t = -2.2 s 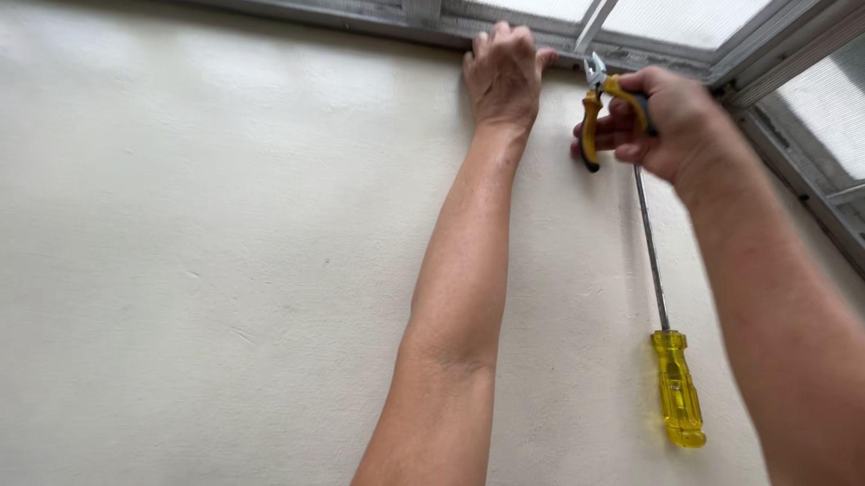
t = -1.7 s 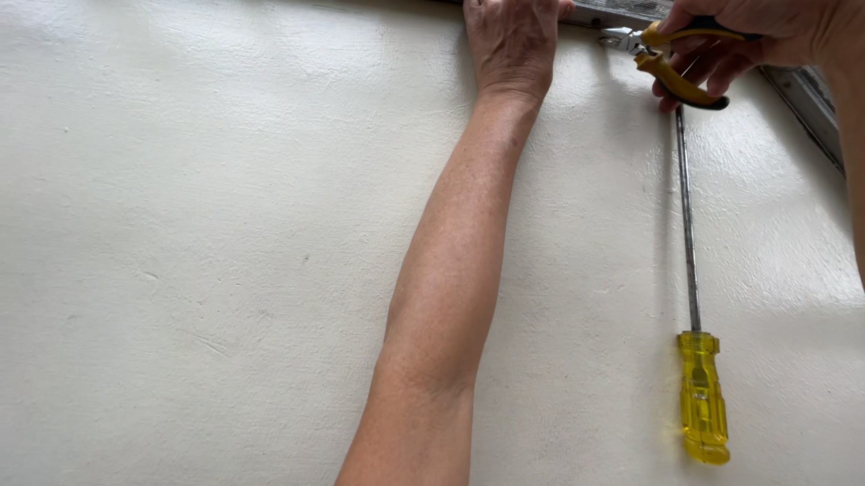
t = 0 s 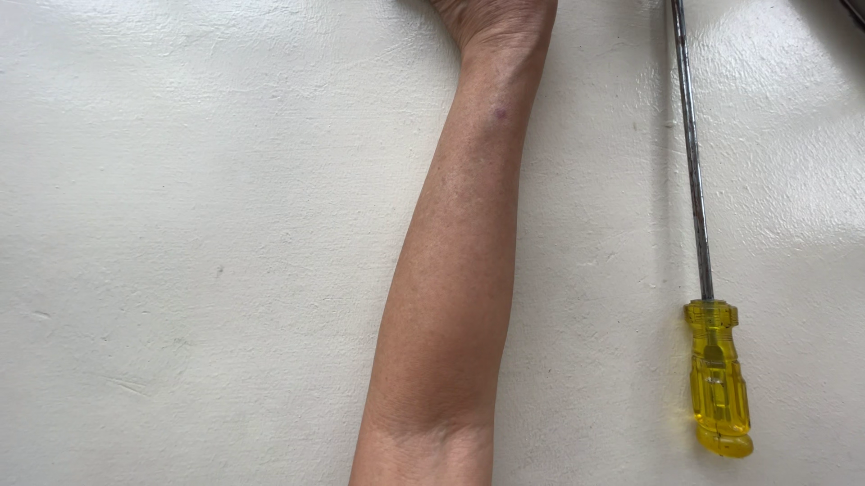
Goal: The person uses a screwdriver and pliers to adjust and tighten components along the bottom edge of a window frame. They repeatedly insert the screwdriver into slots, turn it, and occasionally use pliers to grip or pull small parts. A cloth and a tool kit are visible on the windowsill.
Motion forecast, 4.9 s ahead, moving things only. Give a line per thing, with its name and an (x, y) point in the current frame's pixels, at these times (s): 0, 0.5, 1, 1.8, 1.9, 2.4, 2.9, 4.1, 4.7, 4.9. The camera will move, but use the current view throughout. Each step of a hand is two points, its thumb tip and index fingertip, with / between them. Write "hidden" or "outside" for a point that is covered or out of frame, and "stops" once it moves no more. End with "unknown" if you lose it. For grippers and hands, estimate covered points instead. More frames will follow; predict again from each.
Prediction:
yellow and black pliers: hidden hidden hidden (600, 6) (603, 4) (594, 3) outside (507, 79) (237, 238) (237, 238)
right hand: (615, 26)/(624, 26) (616, 5)/(627, 8) unknown

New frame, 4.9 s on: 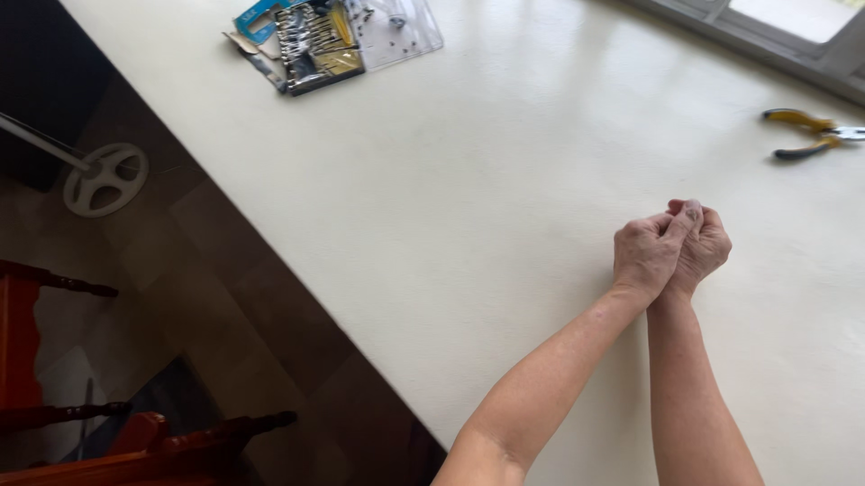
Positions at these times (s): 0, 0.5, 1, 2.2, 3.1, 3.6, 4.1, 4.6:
gray cloth with logo: hidden outside outside outside outside outside outside (251, 3)
left hand: (692, 213)/(688, 240) (520, 168)/(523, 132) (482, 126)/(491, 115) (348, 21)/(344, 26) (343, 8)/(345, 14) outside outside outside
right hand: (693, 200)/(677, 213) (554, 154)/(547, 160) (509, 119)/(508, 117) (361, 75)/(364, 71) outside outside outside (211, 10)/outside

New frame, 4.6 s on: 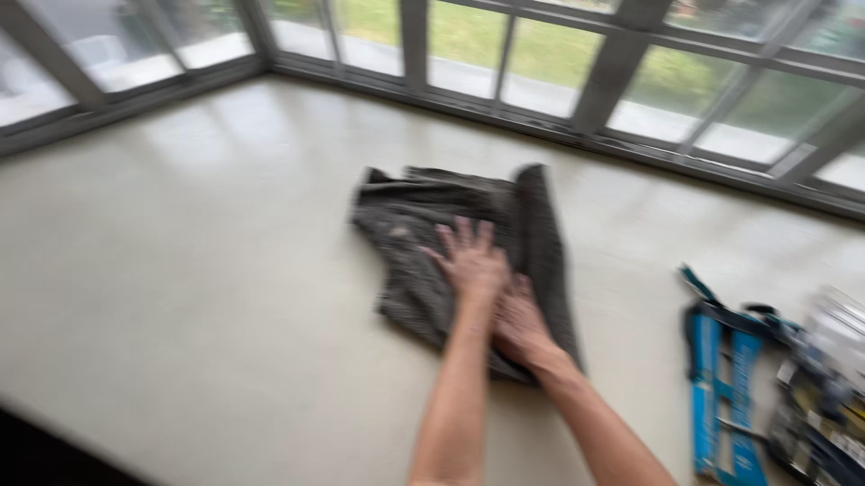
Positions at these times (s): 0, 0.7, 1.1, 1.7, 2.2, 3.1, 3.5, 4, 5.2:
gray cloth with logo: (462, 263) (492, 256) (463, 224) (463, 224) (463, 224) (463, 224) (463, 224) (463, 224) hidden
left hand: (502, 249)/(489, 220) (593, 271)/(581, 269) (770, 370)/(772, 362) outside outside outside outside outside outside
right hand: (482, 314)/(477, 277) (584, 319)/(583, 305) (744, 402)/(742, 400) outside outside outside outside outside outside

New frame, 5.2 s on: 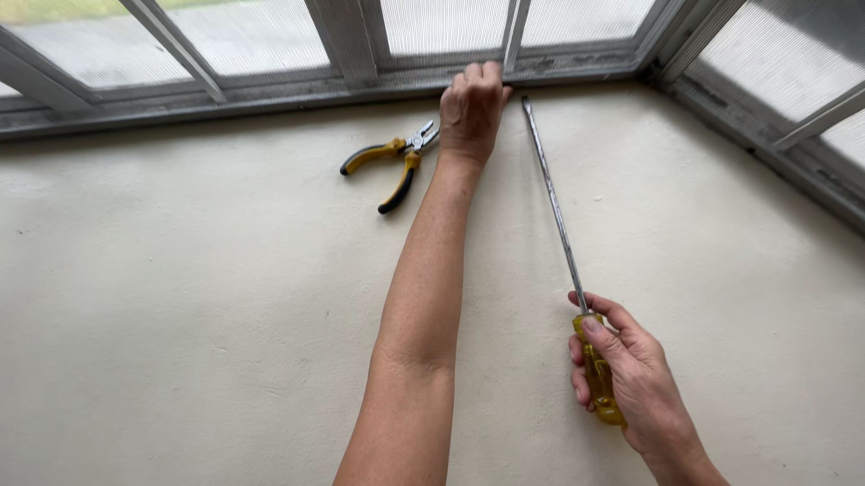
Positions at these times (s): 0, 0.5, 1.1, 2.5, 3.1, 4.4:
long yellow-handled screwdriver: (576, 281) (562, 268) (560, 270) (604, 468) (630, 330) (611, 269)
left hand: (505, 88)/(488, 82) (502, 87)/(488, 82) (494, 80)/(488, 78) (494, 199)/(502, 193) (493, 81)/(485, 89) (479, 76)/(485, 85)
right hand: (587, 318)/(568, 302) (594, 321)/(566, 307) (584, 327)/(568, 312) (568, 333)/(555, 320) (578, 308)/(555, 301) (594, 305)/(567, 296)

